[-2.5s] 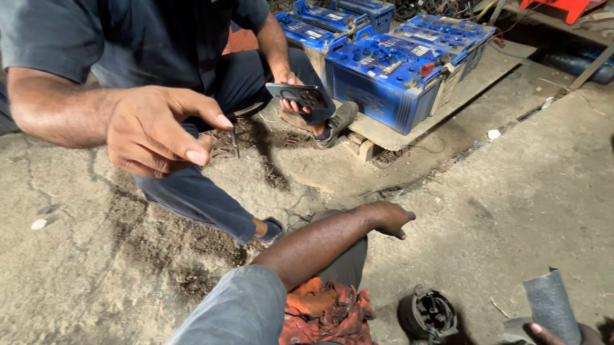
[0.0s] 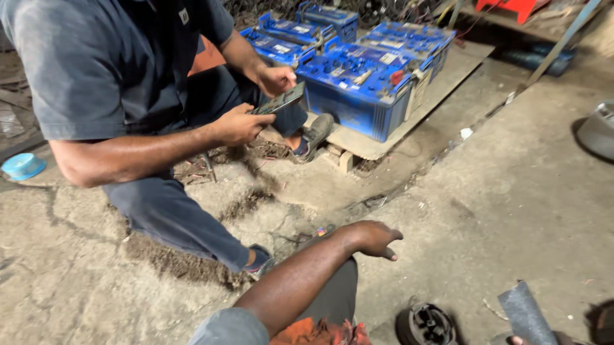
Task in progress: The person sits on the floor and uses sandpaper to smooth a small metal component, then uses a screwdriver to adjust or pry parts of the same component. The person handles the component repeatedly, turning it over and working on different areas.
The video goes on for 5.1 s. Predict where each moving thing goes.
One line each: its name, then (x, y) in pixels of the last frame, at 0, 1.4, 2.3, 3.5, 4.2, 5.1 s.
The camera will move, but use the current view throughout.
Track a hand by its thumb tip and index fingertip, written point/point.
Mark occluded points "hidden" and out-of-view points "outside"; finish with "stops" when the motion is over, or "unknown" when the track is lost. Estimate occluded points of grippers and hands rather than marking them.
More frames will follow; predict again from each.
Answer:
gray sandpaper sheet: (526, 314) (535, 321) (535, 324) (545, 318) (536, 268) (519, 259)
left hand: (394, 263)/(400, 239) (387, 259)/(394, 235) (441, 286)/(445, 264) (544, 309)/(555, 324) (505, 289)/(520, 272) (488, 260)/(493, 246)
right hand: (507, 325)/(531, 330) (516, 334)/(543, 335) (518, 342)/(532, 336) outside/(546, 335) (499, 287)/(530, 277) (553, 280)/(564, 273)

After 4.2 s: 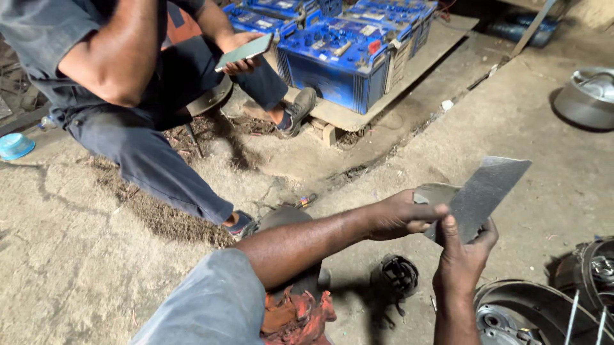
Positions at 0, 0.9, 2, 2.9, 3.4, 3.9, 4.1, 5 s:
gray sandpaper sheet: (477, 199) (460, 190) (491, 268) (506, 258) (496, 275) (503, 279) (506, 271) (482, 267)
left hand: (442, 213)/(462, 203) (428, 188)/(439, 180) (461, 288)/(466, 280) (461, 270)/(470, 253) (471, 282)/(463, 277) (474, 278)/(464, 277) (474, 294)/(474, 267) (446, 297)/(463, 266)
right hand: (446, 220)/(477, 213) (487, 207)/(499, 202) (497, 264)/(504, 245) (511, 276)/(512, 262) (518, 287)/(517, 279) (514, 286)/(513, 279) (515, 283)/(509, 282) (512, 285)/(488, 270)

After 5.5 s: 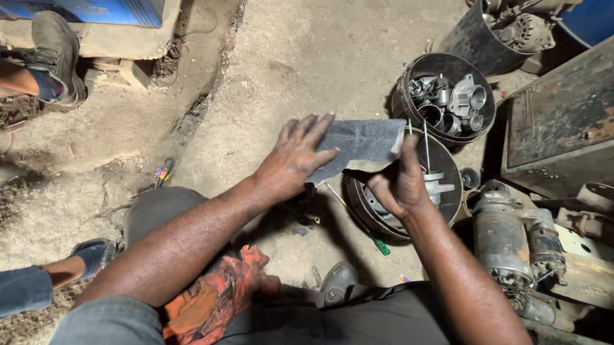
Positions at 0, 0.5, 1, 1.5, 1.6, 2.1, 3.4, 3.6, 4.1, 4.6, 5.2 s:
gray sandpaper sheet: (359, 146) (341, 166) (335, 187) (338, 155) (342, 158) (352, 152) (290, 129) (279, 125) (283, 123) (292, 120) (288, 109)
small round metal motor housing: (301, 197) (301, 197) (301, 197) (301, 197) (301, 197) (301, 197) (306, 192) (302, 189) (298, 205) (304, 185) (304, 185)
green-handled screwdriver: (360, 221) (360, 221) (360, 221) (360, 221) (360, 221) (360, 221) (360, 221) (360, 221) (360, 221) (358, 216) (348, 234)
left hand: (306, 166)/(336, 152) (303, 176)/(316, 160) (305, 182)/(332, 149) (300, 170)/(318, 132) (307, 173)/(321, 134) (335, 185)/(326, 159) unknown
right hand: (414, 143)/(372, 132) (362, 168)/(355, 146) (354, 180)/(344, 163) (359, 187)/(369, 129) (354, 189)/(358, 148) (363, 165)/(376, 165) (298, 198)/(293, 203) (294, 200)/(295, 202) (308, 217)/(310, 214) (343, 222)/(350, 205) (352, 236)/(355, 233)

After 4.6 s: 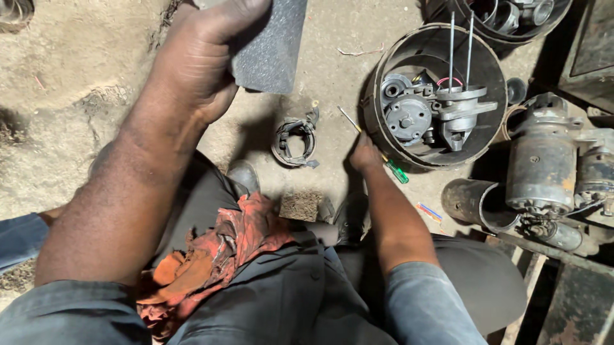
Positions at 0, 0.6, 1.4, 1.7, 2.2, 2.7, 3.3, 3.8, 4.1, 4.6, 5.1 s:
gray sandpaper sheet: (269, 44) (261, 25) outside outside outside (285, 17) (271, 21) outside outside outside outside
small round metal motor housing: (295, 142) (295, 142) (305, 156) (291, 153) (308, 157) (303, 181) (306, 189) (307, 185) (307, 186) (312, 179) (309, 175)
green-handled screwdriver: (374, 147) (363, 164) (365, 178) stops
left hand: (256, 1)/outside outside outside outside outside (296, 60)/(267, 20) (271, 63)/(250, 27) outside outside outside outside
right hand: (358, 151)/(366, 131) (368, 165)/(372, 161) (303, 147)/(330, 135) (303, 149)/(315, 139) (307, 136)/(314, 131) (302, 104)/(307, 91) (299, 98)/(309, 92) (299, 97)/(305, 92) (296, 97)/(303, 91) (294, 94)/(299, 87) (295, 89)/(301, 83)

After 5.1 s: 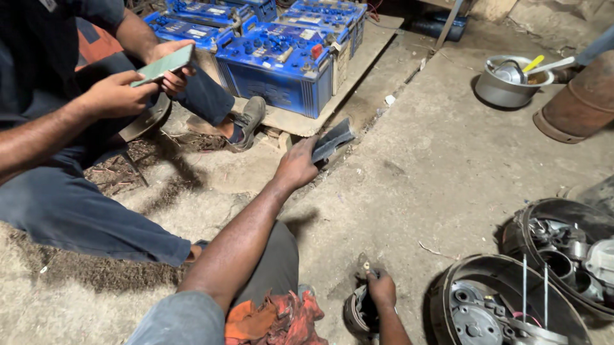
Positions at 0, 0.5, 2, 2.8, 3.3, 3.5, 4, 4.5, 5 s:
gray sandpaper sheet: (331, 142) (331, 146) (368, 264) (379, 271) (366, 272) (366, 276) (361, 271) (364, 275) (366, 268)
small round metal motor housing: (363, 310) (364, 308) (358, 316) (352, 311) (348, 314) (351, 319) (350, 323) (353, 316) (348, 319)
left hand: (315, 163)/(316, 134) (322, 163)/(319, 143) (368, 265)/(368, 257) (376, 274)/(363, 274) (376, 275)/(366, 271) (375, 282)/(369, 278) (361, 271)/(358, 263) (363, 277)/(356, 269) (359, 275)/(354, 267)
right hand: (367, 270)/(374, 269) (383, 271)/(389, 275) (370, 279)/(378, 277) (368, 282)/(373, 278) (370, 283)/(375, 279) (368, 290)/(373, 287) (369, 291)/(374, 294) (369, 283)/(373, 287) (358, 283)/(360, 287)

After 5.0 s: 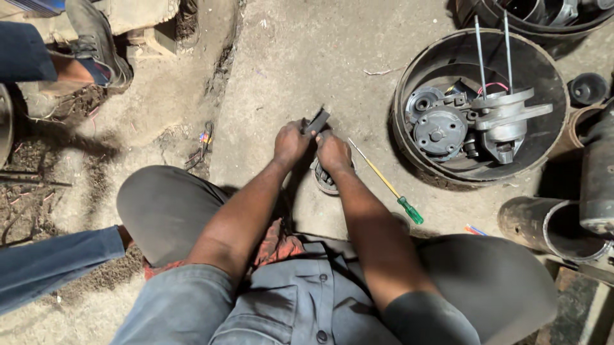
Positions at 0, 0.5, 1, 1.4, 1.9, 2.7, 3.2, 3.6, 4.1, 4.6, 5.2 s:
gray sandpaper sheet: (316, 122) (300, 118) outside (299, 117) (303, 128) (314, 126) (293, 123) (293, 116) (299, 124) (299, 119) (319, 112)
small round metal motor housing: (327, 175) (321, 179) (318, 185) (319, 177) (316, 179) (327, 179) (307, 174) (308, 170) (317, 176) (316, 174) (326, 168)
left hand: (312, 134)/(305, 129) (309, 128)/(302, 116) outside (306, 126)/(298, 121) (308, 127)/(307, 128) (308, 129)/(303, 130) (302, 129)/(294, 131) (295, 127)/(287, 125) (301, 136)/(293, 127) (303, 130)/(294, 121) (321, 124)/(312, 120)
right hand: (317, 140)/(323, 141) (311, 139)/(318, 141) (307, 146)/(308, 141) (309, 140)/(314, 134) (310, 143)/(314, 141) (314, 142)/(317, 138) (305, 138)/(309, 135) (304, 131)/(305, 128) (305, 134)/(311, 133) (308, 132)/(311, 131) (309, 127)/(319, 122)

